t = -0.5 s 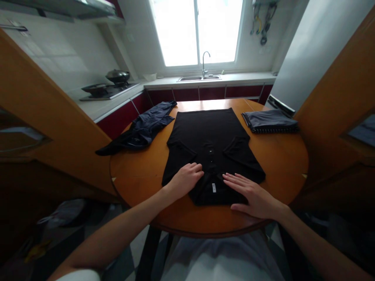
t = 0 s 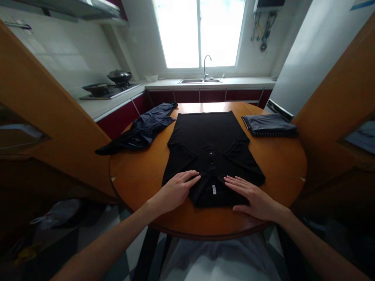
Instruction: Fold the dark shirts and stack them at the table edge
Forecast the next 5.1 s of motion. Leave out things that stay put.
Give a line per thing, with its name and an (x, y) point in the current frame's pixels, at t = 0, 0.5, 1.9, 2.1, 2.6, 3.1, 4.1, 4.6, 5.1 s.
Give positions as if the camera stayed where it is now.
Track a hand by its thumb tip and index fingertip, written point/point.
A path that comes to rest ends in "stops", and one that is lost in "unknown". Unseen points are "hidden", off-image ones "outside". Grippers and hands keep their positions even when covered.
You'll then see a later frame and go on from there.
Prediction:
left hand: (187, 187)/(204, 178) (193, 196)/(203, 190) (191, 168)/(193, 165) (208, 183)/(212, 167) (199, 192)/(201, 169) (192, 187)/(196, 168) (174, 188)/(187, 180) (170, 181)/(184, 177) (175, 183)/(184, 181)
right hand: (233, 208)/(223, 184) (239, 194)/(227, 186) (234, 166)/(231, 161) (224, 176)/(218, 162) (227, 189)/(223, 167) (239, 177)/(235, 159) (249, 183)/(239, 173) (259, 178)/(244, 174) (256, 179)/(245, 177)

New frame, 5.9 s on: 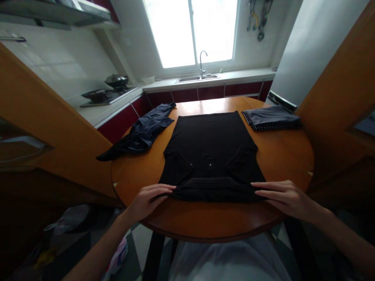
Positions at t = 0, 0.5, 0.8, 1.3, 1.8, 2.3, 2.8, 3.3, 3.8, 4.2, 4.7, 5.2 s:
black buttoned polo shirt: (211, 155) (210, 146) (209, 144) (209, 139) (208, 136) (209, 136) (208, 132) (208, 132) (208, 132) (209, 133) (210, 148) (211, 152)
left hand: (167, 196)/(173, 193) (172, 163)/(172, 164) (179, 147)/(179, 150) (182, 137)/(182, 137) (182, 132)/(182, 133) (182, 131)/(182, 131) (207, 140)/(210, 133) (203, 141)/(203, 132) (178, 136)/(179, 131) (169, 155)/(171, 149) (165, 167)/(171, 159) (183, 147)/(180, 150)
right hand: (267, 197)/(255, 195) (254, 162)/(249, 162) (241, 143)/(240, 147) (239, 134)/(238, 134) (234, 128)/(233, 129) (233, 126)/(232, 127) (214, 135)/(212, 126) (219, 136)/(223, 130) (234, 137)/(233, 134) (250, 152)/(244, 151) (260, 158)/(258, 159) (236, 137)/(240, 140)

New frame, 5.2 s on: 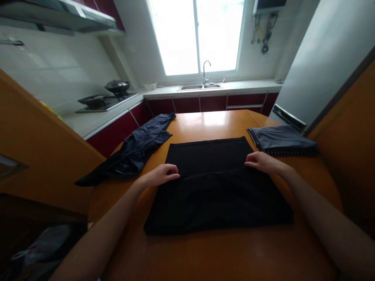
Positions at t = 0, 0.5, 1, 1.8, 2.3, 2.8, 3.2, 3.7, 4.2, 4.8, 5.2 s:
black buttoned polo shirt: (213, 182) (214, 181) (214, 180) (214, 180) (214, 180) (216, 184) (215, 184) (213, 186) (213, 186) (216, 193) (213, 182)
left hand: (181, 175)/(177, 177) (180, 170)/(176, 174) (194, 179)/(198, 165) (176, 188)/(178, 174) (161, 234)/(164, 207) (157, 234)/(156, 232) (155, 231)/(151, 227) (171, 238)/(179, 211) (156, 229)/(171, 215) (148, 236)/(162, 220) (176, 158)/(174, 151)
right hand: (244, 164)/(247, 167) (248, 165)/(250, 166) (238, 165)/(234, 158) (253, 173)/(252, 161) (269, 204)/(261, 186) (286, 213)/(288, 215) (288, 210)/(289, 212) (267, 218)/(258, 196) (278, 215)/(267, 198) (285, 229)/(271, 221) (251, 156)/(248, 151)

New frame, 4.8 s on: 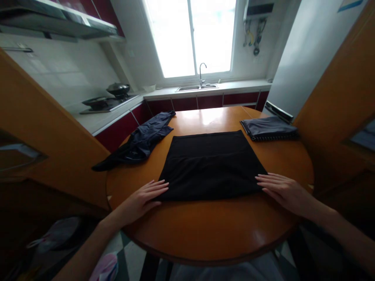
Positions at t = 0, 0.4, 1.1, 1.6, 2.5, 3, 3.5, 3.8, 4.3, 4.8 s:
black buttoned polo shirt: (212, 165) (210, 166) (210, 172) (211, 169) (211, 170) (212, 174) stops
left hand: (158, 201)/(169, 189) (178, 146)/(176, 142) (176, 138)/(174, 135) (175, 138)/(174, 137) (165, 147)/(165, 147) (156, 171)/(156, 170) (153, 189)/(154, 189) (152, 193)/(154, 192) (153, 195)/(155, 194) (164, 166)/(171, 160)
right hand: (266, 189)/(256, 185) (242, 141)/(240, 139) (237, 133)/(239, 128) (235, 129)/(238, 134) (255, 142)/(253, 142) (272, 170)/(268, 168) (279, 183)/(273, 182) (280, 186)/(274, 185) (279, 186)/(273, 185) (265, 156)/(256, 151)

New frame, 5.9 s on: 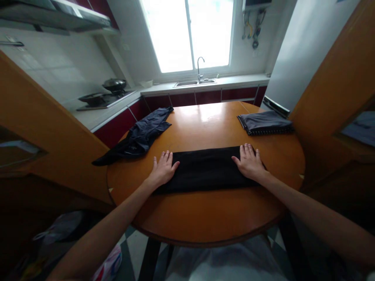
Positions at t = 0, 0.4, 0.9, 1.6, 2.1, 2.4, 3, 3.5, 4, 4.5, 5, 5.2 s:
black buttoned polo shirt: (206, 169) (206, 169) (206, 169) (206, 169) (206, 169) (206, 169) (207, 168) (211, 167) (213, 159) (201, 164) (201, 159) (199, 160)
left hand: (179, 161)/(175, 152) (209, 173)/(211, 160) (209, 174)/(211, 160) (212, 177)/(214, 162) (211, 176)/(214, 162) (220, 194)/(230, 179) (221, 200)/(233, 186) (220, 160)/(215, 149) (231, 164)/(228, 150) (194, 141)/(201, 142) (192, 149)/(193, 133) (185, 148)/(188, 136)
right hand: (232, 156)/(240, 146) (211, 171)/(210, 158) (212, 171)/(211, 159) (219, 167)/(221, 153) (242, 160)/(244, 150) (254, 155)/(255, 147) (251, 156)/(251, 155) (255, 142)/(254, 147) (241, 125)/(242, 130) (187, 151)/(188, 145) (215, 135)/(213, 136) (209, 141)/(209, 145)

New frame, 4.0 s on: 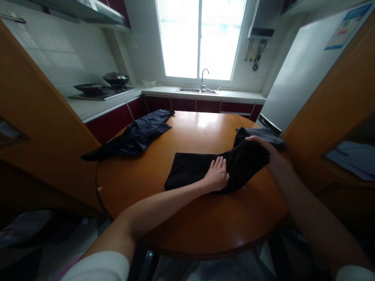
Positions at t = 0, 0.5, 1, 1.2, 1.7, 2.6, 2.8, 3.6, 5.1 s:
black buttoned polo shirt: (218, 169) (201, 172) (203, 168) (199, 168) (195, 173) stops
left hand: (229, 175)/(226, 160) (197, 148)/(203, 150) (194, 156)/(196, 140) (187, 154)/(191, 142) (182, 166)/(181, 153) (176, 169)/(176, 153) (193, 160)/(195, 148) (197, 170)/(196, 158) (197, 173)/(196, 160)
right hand: (243, 139)/(244, 143) (188, 157)/(190, 151) (216, 145)/(214, 145) (210, 150)/(209, 153) (205, 153)/(205, 155) (205, 153)/(206, 154) (205, 153)/(206, 154) (209, 154)/(205, 151) (206, 157)/(207, 151)

